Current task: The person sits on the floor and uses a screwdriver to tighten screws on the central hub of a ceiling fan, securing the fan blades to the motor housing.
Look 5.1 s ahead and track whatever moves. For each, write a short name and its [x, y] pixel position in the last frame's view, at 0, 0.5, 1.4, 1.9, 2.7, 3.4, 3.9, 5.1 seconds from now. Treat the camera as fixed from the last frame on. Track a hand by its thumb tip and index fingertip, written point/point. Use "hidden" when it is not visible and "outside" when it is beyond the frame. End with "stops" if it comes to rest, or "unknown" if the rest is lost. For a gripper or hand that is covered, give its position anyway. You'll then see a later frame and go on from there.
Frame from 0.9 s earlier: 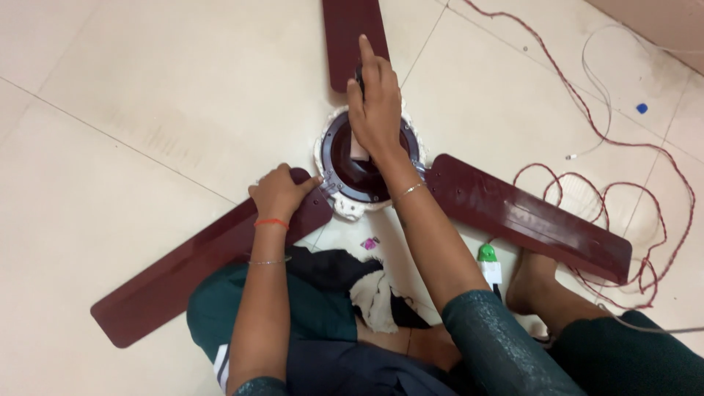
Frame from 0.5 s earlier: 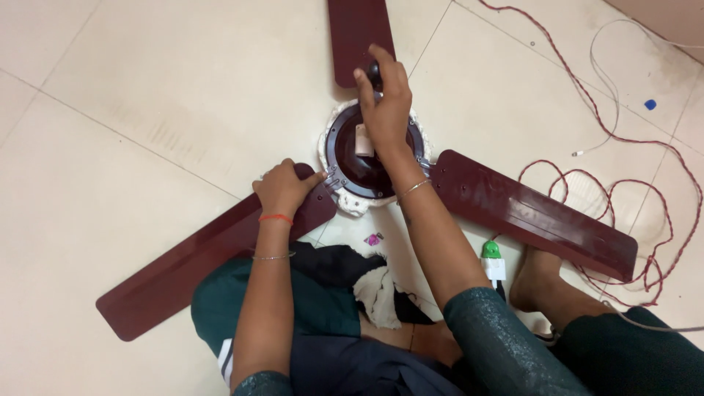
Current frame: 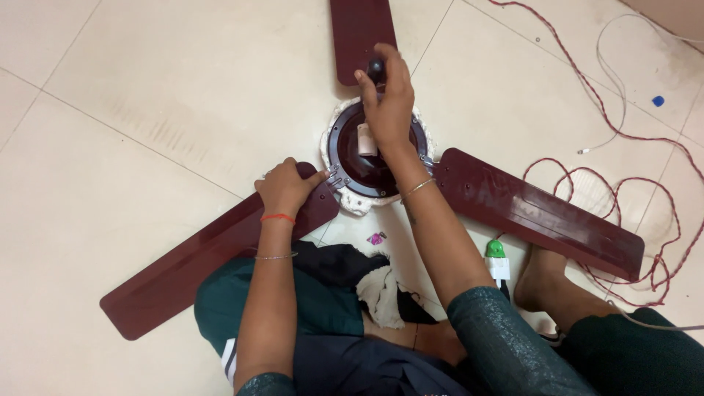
right hand: [357, 72]/[377, 46] [369, 70]/[379, 38] [369, 68]/[387, 40] [366, 71]/[375, 38] [364, 76]/[360, 40] [370, 69]/[377, 42] [370, 61]/[390, 38] [363, 69]/[371, 42]

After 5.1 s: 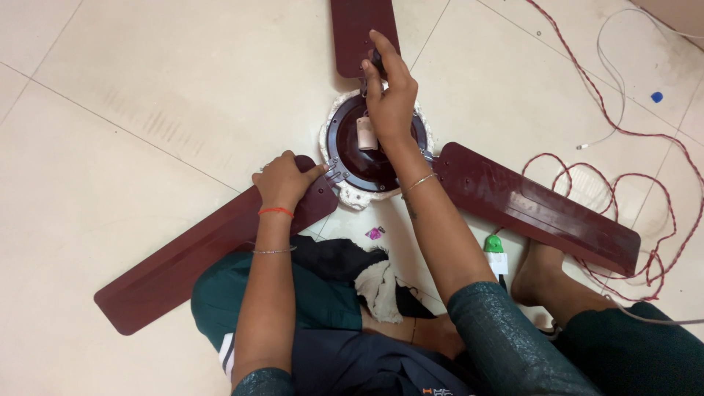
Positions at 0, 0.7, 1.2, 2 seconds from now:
black-handled screwdriver: [377, 64] [383, 60] [378, 63] [413, 87]
right hand: [365, 60]/[373, 32] [376, 61]/[386, 28] [357, 60]/[374, 50] [420, 66]/[427, 77]

